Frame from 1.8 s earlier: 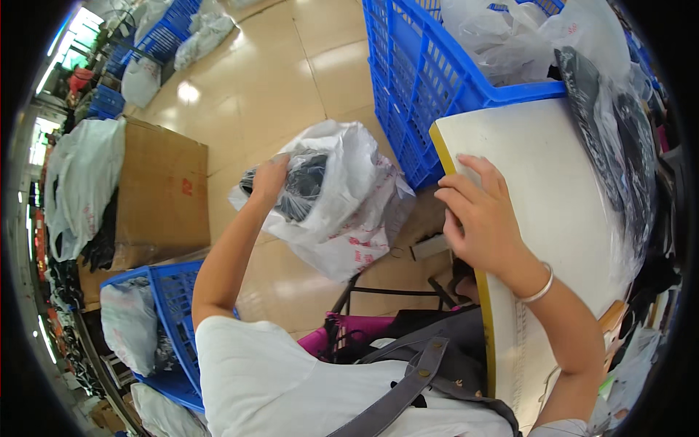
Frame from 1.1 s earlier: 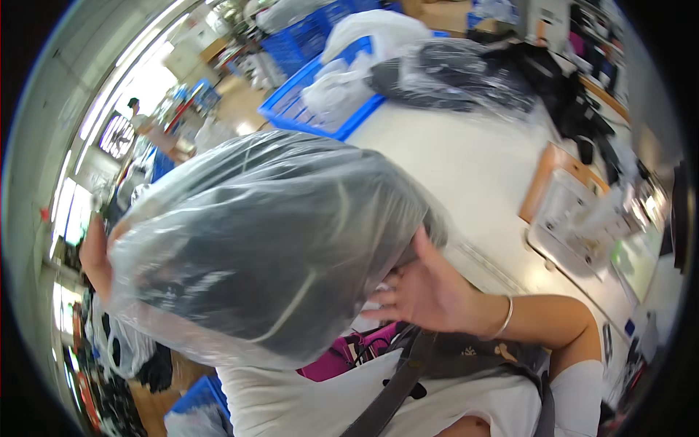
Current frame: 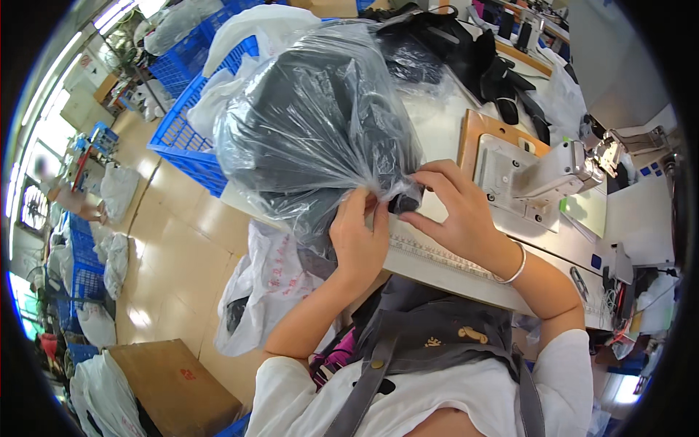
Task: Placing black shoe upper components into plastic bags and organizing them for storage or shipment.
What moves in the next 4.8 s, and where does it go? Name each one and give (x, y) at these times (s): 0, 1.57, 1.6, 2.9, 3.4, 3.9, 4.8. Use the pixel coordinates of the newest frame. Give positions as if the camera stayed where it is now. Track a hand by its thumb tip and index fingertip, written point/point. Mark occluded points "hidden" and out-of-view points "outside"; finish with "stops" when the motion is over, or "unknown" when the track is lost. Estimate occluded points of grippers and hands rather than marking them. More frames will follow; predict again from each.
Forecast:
clear plastic bag of black shoe uppers: (311, 131) (341, 120) (342, 120) (331, 131) (328, 149) (329, 152) (322, 141)
left hand: (381, 205)/(372, 187) (374, 175)/(379, 172) (375, 175)/(380, 172) (404, 217)/(394, 195) (393, 199)/(384, 189) (397, 197)/(387, 190) (388, 202)/(386, 190)
right hand: (409, 219)/(422, 184) (431, 193)/(430, 187) (433, 191)/(433, 186) (414, 185)/(411, 175) (418, 187)/(410, 178) (415, 188)/(407, 179) (404, 196)/(406, 193)

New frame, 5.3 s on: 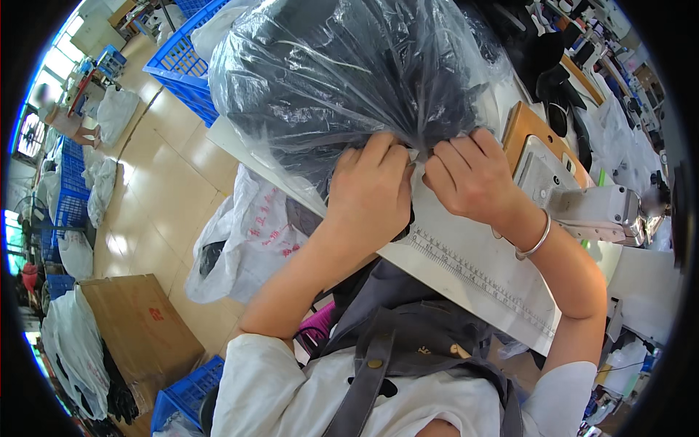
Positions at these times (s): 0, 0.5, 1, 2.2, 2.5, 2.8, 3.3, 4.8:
clear plastic bag of black shoe uppers: (347, 79) (346, 91) (348, 92) (348, 96) (348, 93) (354, 89) stops
left hand: (400, 171)/(402, 162) (406, 178)/(402, 179) (400, 178)/(393, 179) (403, 177)/(389, 182) (397, 172)/(387, 181) (398, 166)/(389, 175) (424, 186)/(422, 157) (429, 158)/(409, 145)
right hand: (437, 169)/(446, 173) (444, 176)/(450, 168) (447, 179)/(448, 173) (442, 173)/(444, 163) (442, 180)/(436, 161) (437, 162)/(443, 160) (450, 164)/(460, 153) (442, 163)/(450, 150)

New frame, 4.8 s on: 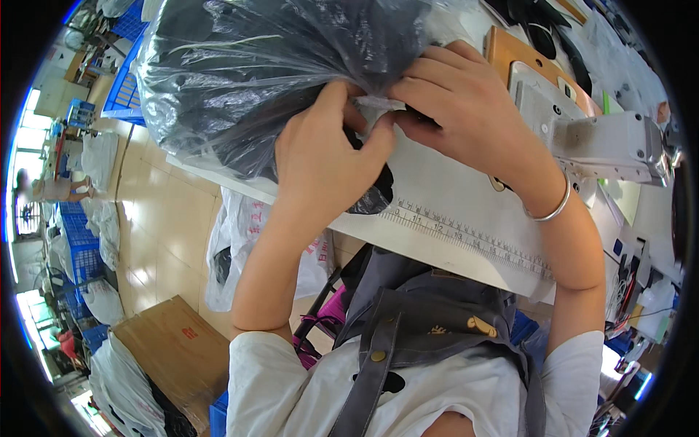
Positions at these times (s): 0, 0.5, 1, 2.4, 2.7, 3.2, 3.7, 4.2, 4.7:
clear plastic bag of black shoe uppers: (273, 66) (273, 57) (256, 42) (280, 55) (273, 52) (273, 60) (276, 69) (281, 72) (271, 81)
left hand: (389, 115)/(363, 106) (361, 128)/(357, 108) (338, 132)/(350, 104) (357, 133)/(354, 125) (363, 123)/(360, 116) (373, 98)/(369, 105) (373, 98)/(374, 106) (382, 102)/(382, 102) (375, 103)/(371, 119)
right hand: (408, 117)/(410, 100) (406, 101)/(413, 90) (390, 94)/(402, 85) (409, 130)/(403, 113) (397, 122)/(396, 109) (413, 116)/(412, 102) (406, 127)/(413, 116) (410, 120)/(417, 110) (421, 114)/(421, 105)

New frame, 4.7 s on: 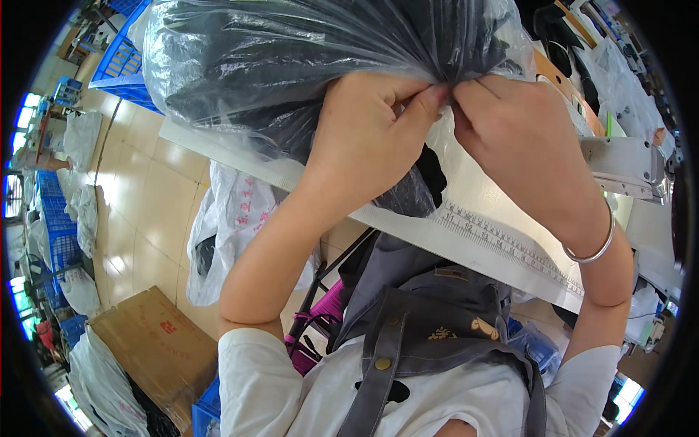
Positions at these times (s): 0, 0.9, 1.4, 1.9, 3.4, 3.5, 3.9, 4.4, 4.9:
clear plastic bag of black shoe uppers: (317, 49) (316, 49) (321, 44) (316, 48) (256, 82) (271, 97) (227, 41) (198, 80) (370, 33)
left hand: (436, 95)/(423, 110) (442, 103)/(450, 90) (431, 105)/(445, 96) (427, 117)/(434, 96) unknown
right hand: (471, 114)/(477, 105) (482, 105)/(490, 102) (478, 115)/(494, 115) (484, 131)/(492, 119) unknown

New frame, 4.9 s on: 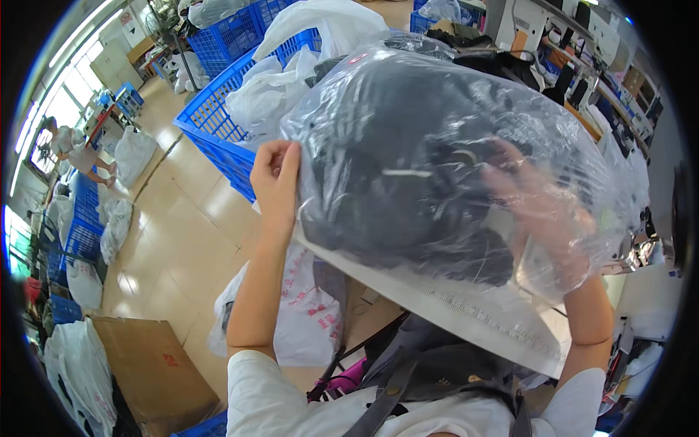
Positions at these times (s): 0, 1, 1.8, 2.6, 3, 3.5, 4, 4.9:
clear plastic bag of black shoe uppers: (421, 164) (368, 116) (340, 126) (331, 123) (351, 136) (313, 133) (306, 111) (306, 111)
tied bundle of black shoe uppers: hidden hidden hidden hidden (426, 125) (429, 246) (447, 243) (464, 261)
left hand: (287, 146)/(284, 146) (251, 28)/(254, 36) (234, 80)/(244, 90) (215, 85)/(213, 99) (222, 80)/(218, 93) (206, 109)/(199, 106) (376, 325)/(378, 322) (449, 308)/(457, 287)
right hand: (483, 184)/(489, 140) (439, 140)/(437, 129) (351, 105)/(342, 119) (340, 97)/(347, 114) (479, 161)/(485, 175) (530, 295)/(536, 288) (472, 354)/(483, 315) (489, 366)/(501, 329)

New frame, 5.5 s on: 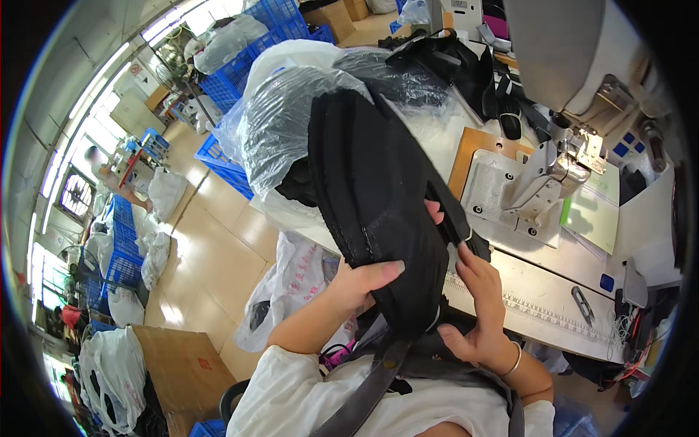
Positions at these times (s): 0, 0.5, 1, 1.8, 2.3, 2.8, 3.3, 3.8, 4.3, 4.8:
tied bundle of black shoe uppers: (377, 208) (443, 191) (482, 249) (459, 226) (460, 235) (465, 237) (464, 236) stops
left hand: (401, 268)/(421, 193) (483, 280)/(459, 224) (452, 318)/(458, 261) (487, 231)/(481, 221) (476, 251)/(474, 237) (475, 258)/(474, 235) (471, 262)/(471, 236) (475, 257)/(476, 240) (475, 265)/(474, 239) (472, 265)/(475, 237)
right hand: (435, 326)/(460, 264) (450, 331)/(460, 256) (481, 307)/(481, 257) (489, 278)/(496, 246) (480, 296)/(492, 255) (469, 307)/(491, 266) (500, 292)/(503, 257) (468, 303)/(490, 261) (468, 303)/(488, 262) (488, 296)/(487, 268)

